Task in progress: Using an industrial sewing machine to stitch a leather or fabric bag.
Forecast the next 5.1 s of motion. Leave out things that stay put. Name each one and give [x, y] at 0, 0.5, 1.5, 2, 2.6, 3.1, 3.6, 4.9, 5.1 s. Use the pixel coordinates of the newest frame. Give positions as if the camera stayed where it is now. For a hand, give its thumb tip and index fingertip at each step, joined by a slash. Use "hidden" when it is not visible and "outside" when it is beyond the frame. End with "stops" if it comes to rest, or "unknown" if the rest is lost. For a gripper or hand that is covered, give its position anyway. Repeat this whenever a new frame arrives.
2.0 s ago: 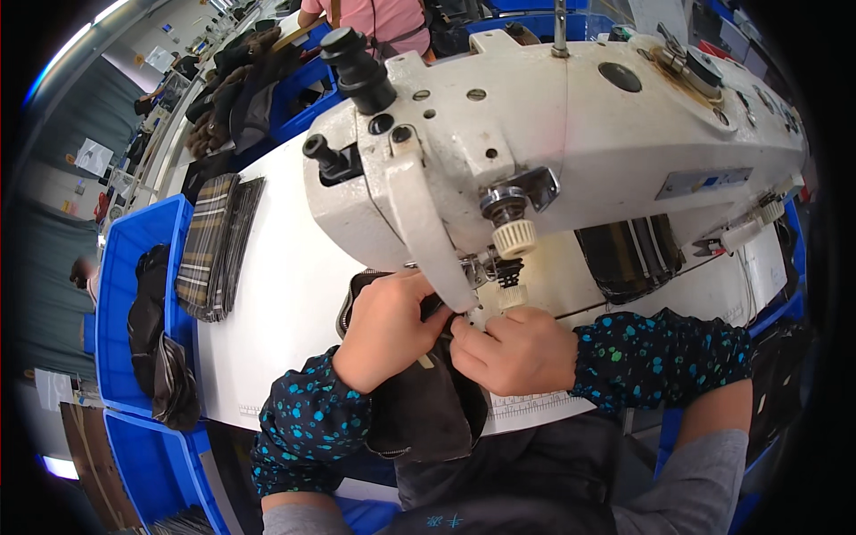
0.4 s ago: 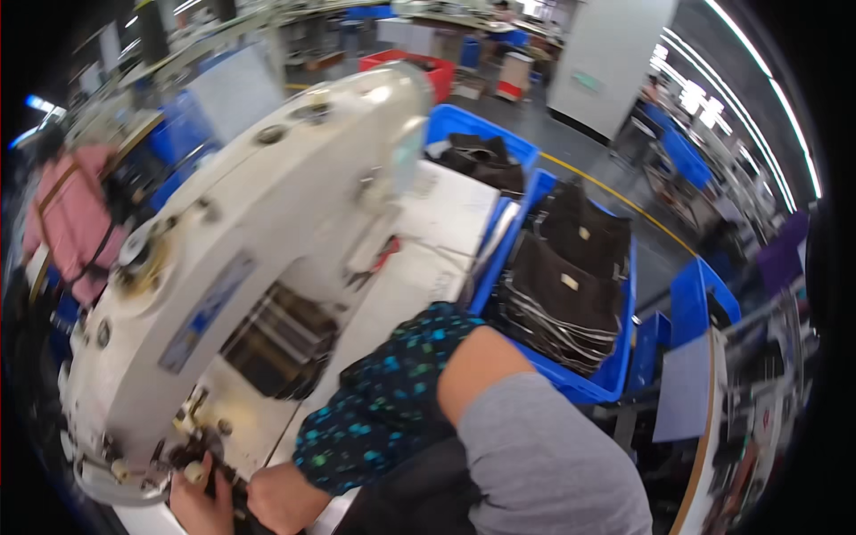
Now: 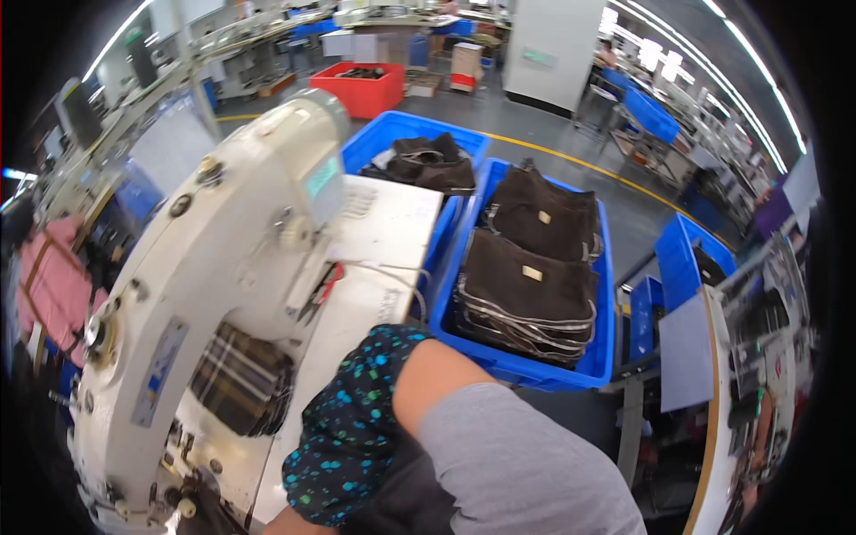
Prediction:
dark brown zippered pouch with tan label: [211, 515] outside outside outside [185, 531] [192, 524] [194, 525] outside outside
left hand: outside/[237, 534] outside outside [293, 533]/[263, 511] [244, 517]/[227, 497] outside/[245, 517] [262, 534]/[250, 515] outside/[294, 532] outside
right hand: outside outside outside outside [283, 516]/[282, 509] [264, 497]/[260, 492] [279, 499]/[273, 502] [247, 515]/[244, 506] [304, 519]/[273, 509]

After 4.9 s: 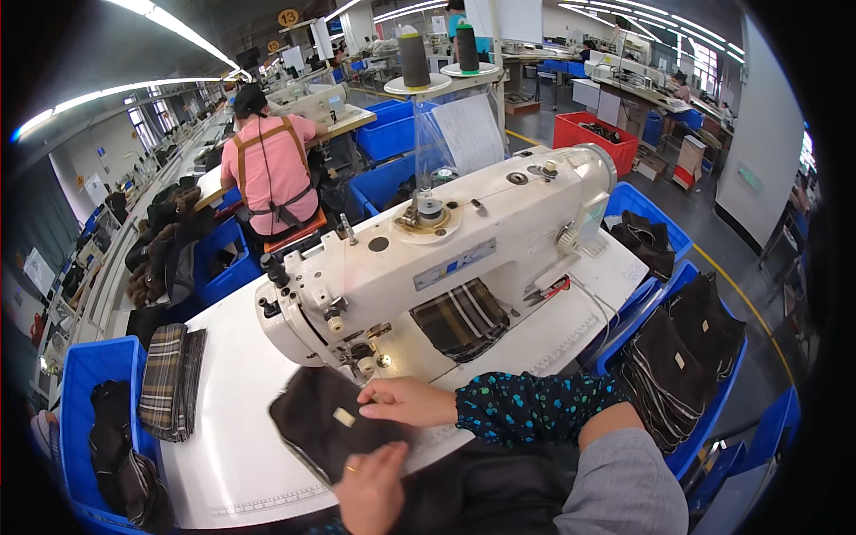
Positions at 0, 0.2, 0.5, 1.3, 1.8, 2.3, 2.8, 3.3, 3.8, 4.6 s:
dark brown zippered pouch with tan label: [334, 421] [394, 443] [604, 390] [655, 363] hidden hidden hidden hidden [675, 339] [675, 339]
plaid fabric panel: [163, 377] [163, 377] [163, 377] [163, 377] [163, 377] [167, 373] [299, 443] [331, 413] [318, 419] [305, 434]
dark brown zippered pouch with plaid side: [140, 488] [140, 488] [140, 488] [140, 488] [140, 488] [140, 488] [140, 488] [144, 491] [151, 494] outside
left hand: [389, 466]/[397, 445] [446, 494]/[449, 478] [367, 466]/[365, 455] [375, 462]/[369, 450] [241, 430]/[233, 417] [177, 406]/[171, 409] [298, 448]/[290, 441] [121, 465]/[124, 477] [85, 496]/[101, 514] [168, 517]/[184, 527]
right hand: [365, 413]/[361, 406] [412, 441]/[393, 419] [624, 396]/[607, 370] [639, 333]/[646, 313] [413, 425]/[402, 422] [405, 418]/[401, 413] [387, 475]/[361, 461] [409, 447]/[388, 430] [396, 425]/[387, 420] [384, 523]/[376, 515]

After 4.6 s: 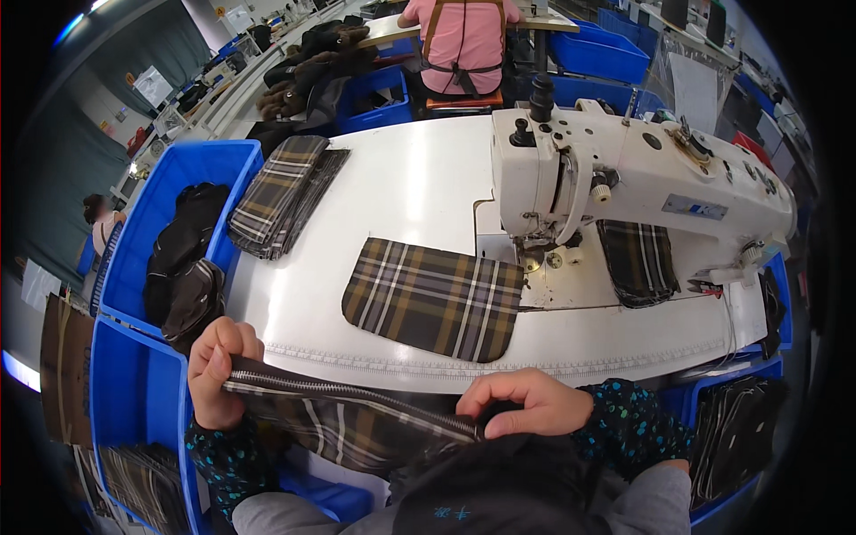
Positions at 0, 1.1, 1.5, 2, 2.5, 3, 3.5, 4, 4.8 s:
dark brown zippered pouch with plaid side: [354, 421] [453, 466] [449, 482] [437, 407] [441, 296] [439, 303] [434, 314] stops
left hand: [219, 349]/[230, 362] [443, 479]/[448, 471] [446, 497]/[453, 491] [297, 439]/[303, 417] [435, 278]/[432, 253] [480, 286]/[476, 265] [488, 283]/[480, 267] [476, 273]/[470, 271] [482, 283]/[474, 283]
right hand: [480, 440]/[470, 426] [472, 482]/[476, 466] [474, 503]/[480, 489] [570, 467]/[575, 446] [512, 347]/[504, 335] [513, 347]/[506, 333] [504, 352]/[496, 339] [500, 350]/[500, 330] [502, 337]/[502, 301]

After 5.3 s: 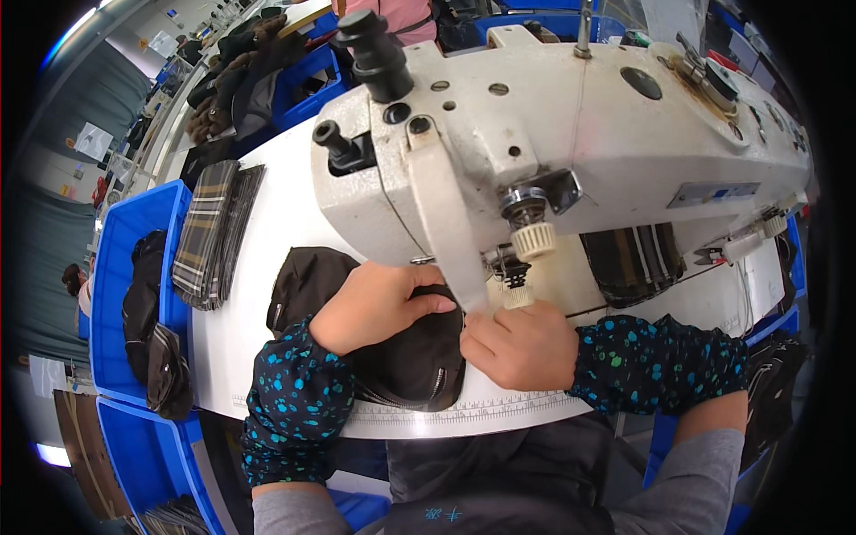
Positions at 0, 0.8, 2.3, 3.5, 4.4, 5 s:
dark brown zippered pouch with plaid side: [388, 350] [391, 349] [344, 299] [348, 294] stops
left hand: [447, 306]/[444, 288] [440, 286]/[434, 266] [441, 261]/[437, 246] [442, 342]/[461, 312] [456, 320]/[468, 287] [447, 343]/[466, 313]
right hand: [482, 349]/[473, 328] [482, 354]/[475, 330] [501, 318]/[480, 296] [487, 375]/[479, 350] [491, 355]/[484, 331] [486, 375]/[479, 347]

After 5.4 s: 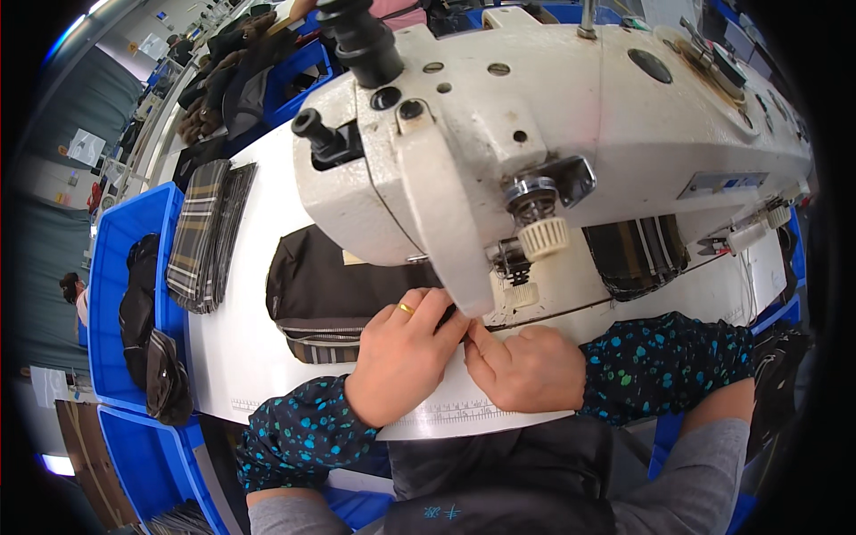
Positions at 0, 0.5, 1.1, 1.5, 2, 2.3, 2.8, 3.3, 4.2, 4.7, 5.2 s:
plaid fabric panel: [328, 352] [321, 327] [323, 322] [320, 330] [321, 330] [317, 330] hidden hidden hidden hidden hidden
dark brown zippered pouch with plaid side: [345, 288] [333, 270] [336, 269] [336, 277] [331, 280] [329, 277] [322, 306] [347, 331] [338, 316] [337, 314] [348, 316]
left hand: [441, 340]/[468, 305] [441, 311]/[462, 274] [432, 320]/[447, 288] [432, 326]/[452, 293] [440, 320]/[455, 288] [437, 326]/[456, 295] [448, 325]/[452, 280] [436, 312]/[448, 278] [423, 310]/[455, 280] [440, 308]/[454, 285] [445, 305]/[452, 290]
right hand: [488, 361]/[477, 342] [486, 335]/[470, 315] [484, 334]/[473, 314] [483, 340]/[467, 324] [486, 344]/[465, 324] [485, 343]/[463, 323] [479, 326]/[475, 314] [483, 322]/[486, 317] [478, 342]/[455, 319] [479, 348]/[450, 331] [480, 338]/[469, 325]

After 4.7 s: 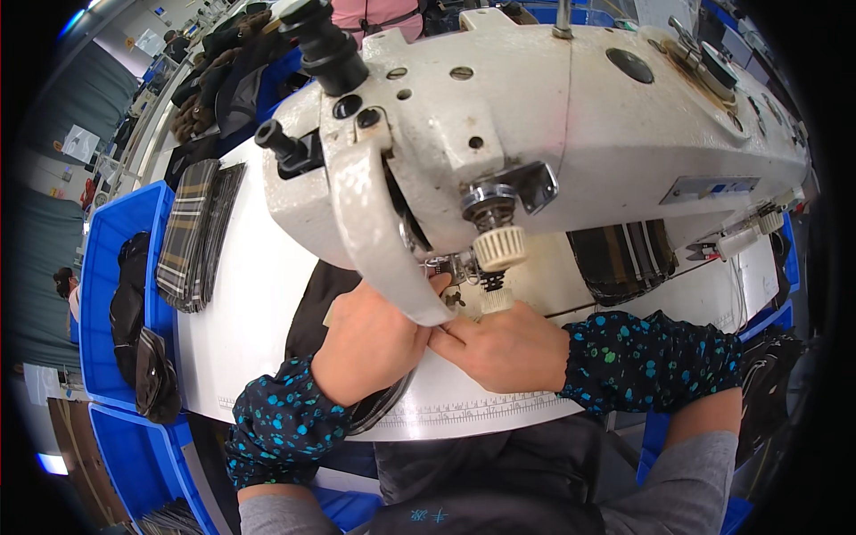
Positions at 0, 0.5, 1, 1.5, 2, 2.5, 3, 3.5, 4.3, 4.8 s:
dark brown zippered pouch with plaid side: [321, 314] [331, 316] [375, 389] [378, 373] [387, 387] [386, 392] [398, 389] [371, 327] [391, 371] [393, 353]
left hand: [423, 310]/[437, 287] [427, 307]/[435, 292] [429, 309]/[436, 285] [412, 309]/[399, 281] [432, 326]/[452, 296] [422, 324]/[443, 297] [426, 311]/[440, 292] [426, 366]/[446, 342] [442, 332]/[447, 318] [415, 307]/[434, 282]
right hand: [462, 350]/[433, 333] [463, 340]/[452, 327] [467, 330]/[446, 307] [471, 316]/[447, 299] [473, 331]/[468, 321] [468, 355]/[459, 332] [472, 344]/[473, 327] [471, 404]/[464, 379] [471, 377]/[466, 354] [469, 341]/[453, 315]

